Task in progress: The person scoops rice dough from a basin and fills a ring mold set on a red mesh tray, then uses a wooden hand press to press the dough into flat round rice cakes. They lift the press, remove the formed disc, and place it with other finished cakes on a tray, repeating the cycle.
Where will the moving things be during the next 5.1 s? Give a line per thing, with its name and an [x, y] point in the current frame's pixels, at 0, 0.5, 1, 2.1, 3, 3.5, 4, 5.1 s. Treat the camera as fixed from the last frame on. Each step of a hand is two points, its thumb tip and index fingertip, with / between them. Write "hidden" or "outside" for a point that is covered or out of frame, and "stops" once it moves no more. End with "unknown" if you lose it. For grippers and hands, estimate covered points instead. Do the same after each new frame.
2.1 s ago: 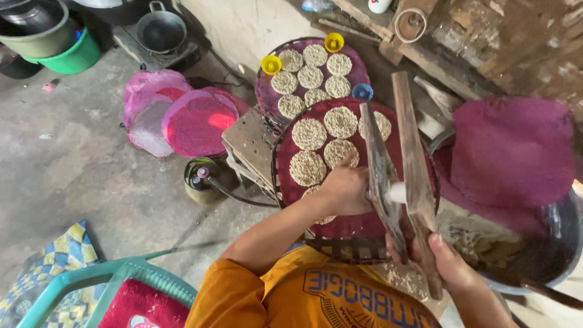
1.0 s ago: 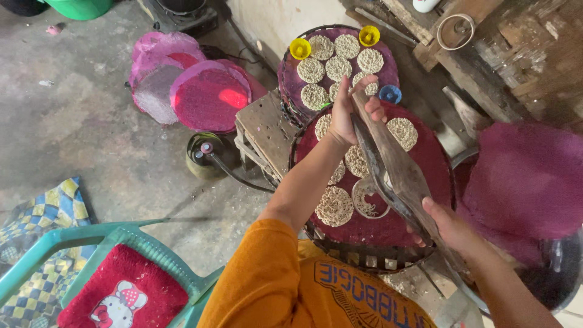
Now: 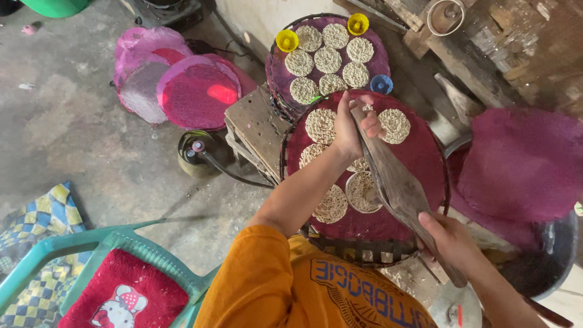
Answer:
wooden press half with dough barrel: [382, 192] [379, 169] [282, 219] [246, 204] [455, 226] [422, 186] [369, 200] [344, 231]
wooden press half with plunger: [403, 190] [403, 166] [255, 181] [212, 181] [565, 256] [568, 277] [426, 243] [406, 250]
white ring mold: [365, 191] [365, 191] [350, 188] [372, 158] [388, 162] stops
long wooden spatula: [549, 313] [549, 313] [549, 313] [549, 313] hidden hidden [479, 276] [433, 250]
left hand: [345, 91]/[368, 100] [353, 113]/[386, 103] [281, 176]/[281, 161] [253, 195]/[250, 189] [413, 225]/[428, 212] [437, 198]/[470, 174] [385, 228]/[402, 210] [363, 253]/[373, 221]
right hand: [421, 212]/[418, 235] [413, 206]/[404, 214] [373, 185]/[380, 188] [391, 161]/[397, 163] [498, 254]/[526, 245] outside [463, 267]/[465, 264] [420, 243]/[416, 232]

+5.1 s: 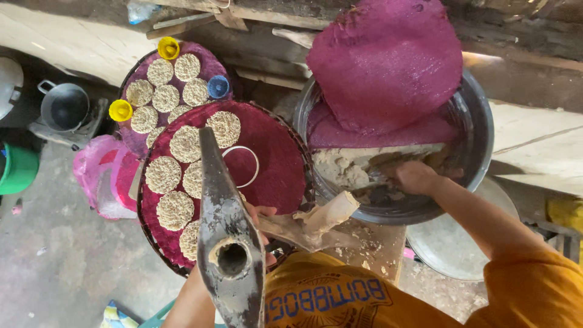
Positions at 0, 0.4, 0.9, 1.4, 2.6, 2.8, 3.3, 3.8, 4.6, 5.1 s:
wooden press half with dough barrel: [230, 255] [259, 212] [361, 173] [351, 151] [359, 159] [365, 158] [356, 145] [361, 150] [364, 146] [355, 133]
wooden press half with plunger: [310, 230] [309, 228] [383, 204] [377, 180] [378, 191] [382, 193] [375, 186] [377, 190] [388, 175] [381, 167]
long wooden spatula: [410, 178] [437, 166] [469, 134] [455, 145] [496, 143] [472, 144] [496, 130] [475, 144] [435, 167] [431, 169]
lump of rice dough: hidden [363, 161] [385, 158] [348, 129] [361, 145] [369, 143] [352, 132] [363, 142] [369, 126] [363, 120]
left hand: [269, 258]/[257, 227] [279, 238]/[279, 199] [359, 179]/[362, 147] [356, 140]/[352, 119] [357, 153]/[358, 134] [363, 155]/[363, 135] [357, 142]/[355, 117] [357, 149]/[359, 130] [361, 133]/[358, 112] [353, 128]/[349, 109]
right hand: [389, 182]/[382, 172] [435, 177]/[425, 165] [465, 159]/[458, 129] [454, 167]/[468, 159] [422, 169]/[438, 165] [399, 170]/[393, 165] [460, 147]/[475, 142] [401, 168]/[388, 158] [407, 161]/[424, 160] [402, 163]/[413, 157]

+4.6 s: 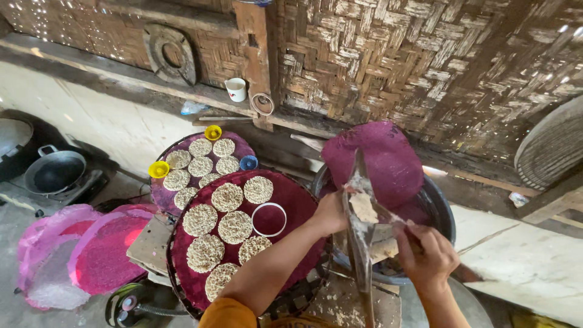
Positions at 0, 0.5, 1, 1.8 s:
wooden press half with dough barrel: [360, 224] [351, 214] [271, 180] [303, 239]
wooden press half with plunger: [381, 251] [373, 244] [348, 242] [331, 227]
lump of rice dough: [363, 208] [357, 203] [268, 176] hidden
left hand: [357, 212]/[354, 197] [350, 209]/[346, 194] [292, 201]/[298, 178] [302, 253]/[293, 239]
right hand: [400, 231]/[413, 230] [396, 234]/[403, 230] [393, 244]/[366, 240] [330, 282]/[338, 224]

